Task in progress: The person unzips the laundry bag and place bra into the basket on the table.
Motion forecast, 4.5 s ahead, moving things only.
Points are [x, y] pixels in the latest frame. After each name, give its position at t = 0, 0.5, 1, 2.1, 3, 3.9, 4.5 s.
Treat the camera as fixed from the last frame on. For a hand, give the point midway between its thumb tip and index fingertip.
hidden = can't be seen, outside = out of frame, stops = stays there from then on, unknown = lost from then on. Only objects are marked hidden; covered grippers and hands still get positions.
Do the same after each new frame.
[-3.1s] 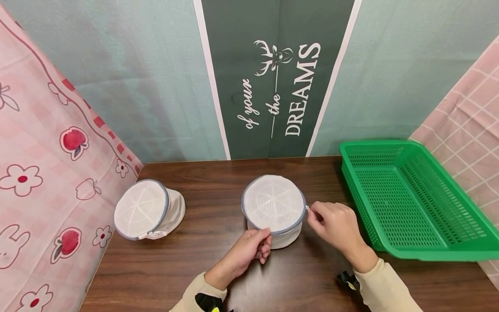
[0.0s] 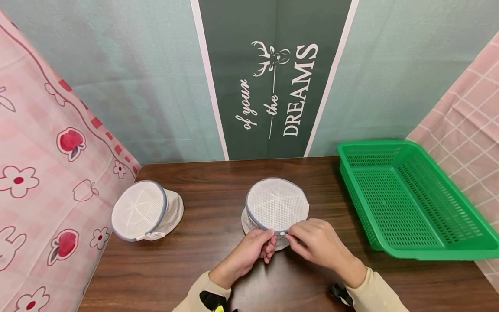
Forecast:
right hand: [296, 240] [303, 237] [311, 234] [323, 225] [323, 221] [316, 220] [298, 216]

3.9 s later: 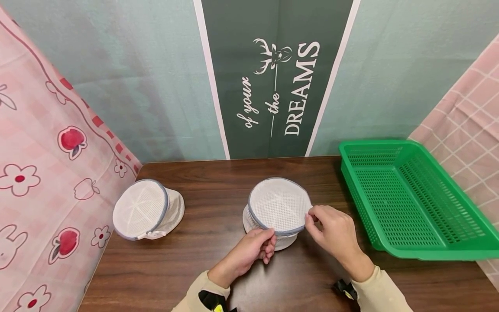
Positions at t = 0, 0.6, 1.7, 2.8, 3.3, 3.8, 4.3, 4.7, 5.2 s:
left hand: [280, 241] [283, 243] [252, 225] [254, 214] stops
right hand: [317, 220] [299, 215] [295, 218] [288, 223] [287, 225] [274, 225] [267, 226] stops

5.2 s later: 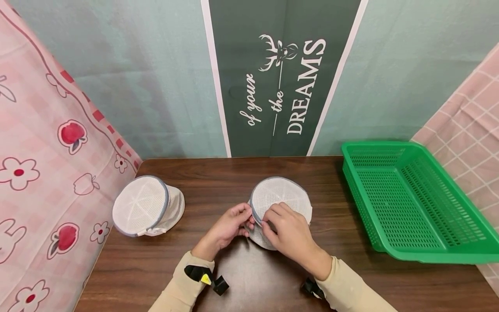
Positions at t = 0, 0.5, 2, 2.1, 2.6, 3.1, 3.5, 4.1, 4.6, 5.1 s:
left hand: [256, 215] [256, 214] [248, 211] [247, 211] [246, 211] [244, 213] stops
right hand: [269, 225] [274, 219] [318, 193] [324, 192] [346, 192] [354, 194] [355, 201] [354, 211] [349, 217] [347, 228]

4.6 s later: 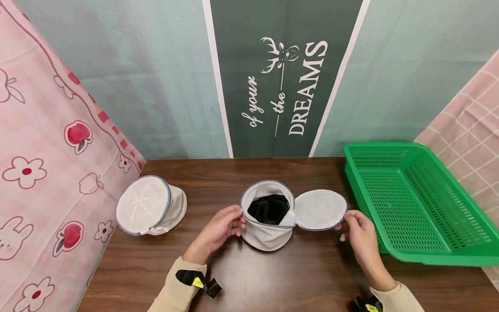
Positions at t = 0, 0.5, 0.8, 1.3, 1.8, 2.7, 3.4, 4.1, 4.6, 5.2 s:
right hand: [351, 218] [349, 229] [349, 237] [348, 242] [349, 243] [335, 234] [324, 220] [308, 209] [294, 203] [284, 202]

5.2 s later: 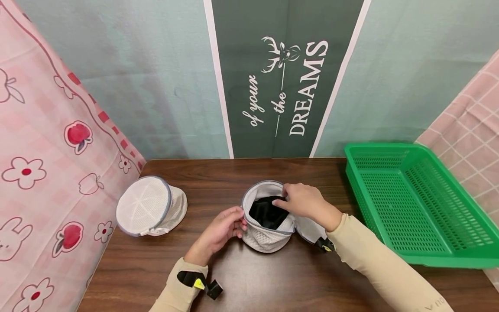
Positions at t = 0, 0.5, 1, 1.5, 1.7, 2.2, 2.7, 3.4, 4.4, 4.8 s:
black bra: [268, 211] [268, 211] [268, 211] [269, 215] [269, 215] [270, 217] [270, 215] [275, 211] [284, 209] [291, 210]
right hand: [285, 203] [282, 208] [284, 212] [282, 210] [282, 210] [282, 210] [281, 207] [291, 201] [307, 200] [314, 201]

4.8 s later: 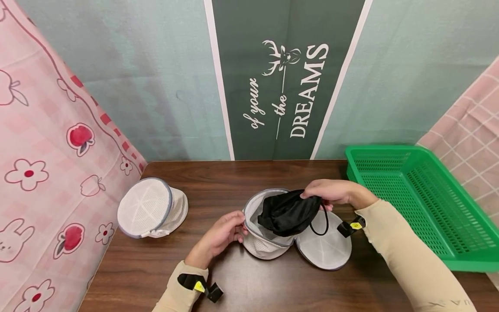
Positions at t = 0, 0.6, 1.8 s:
black bra: [291, 212] [301, 213] [342, 173]
right hand: [314, 204] [321, 202] [372, 169]

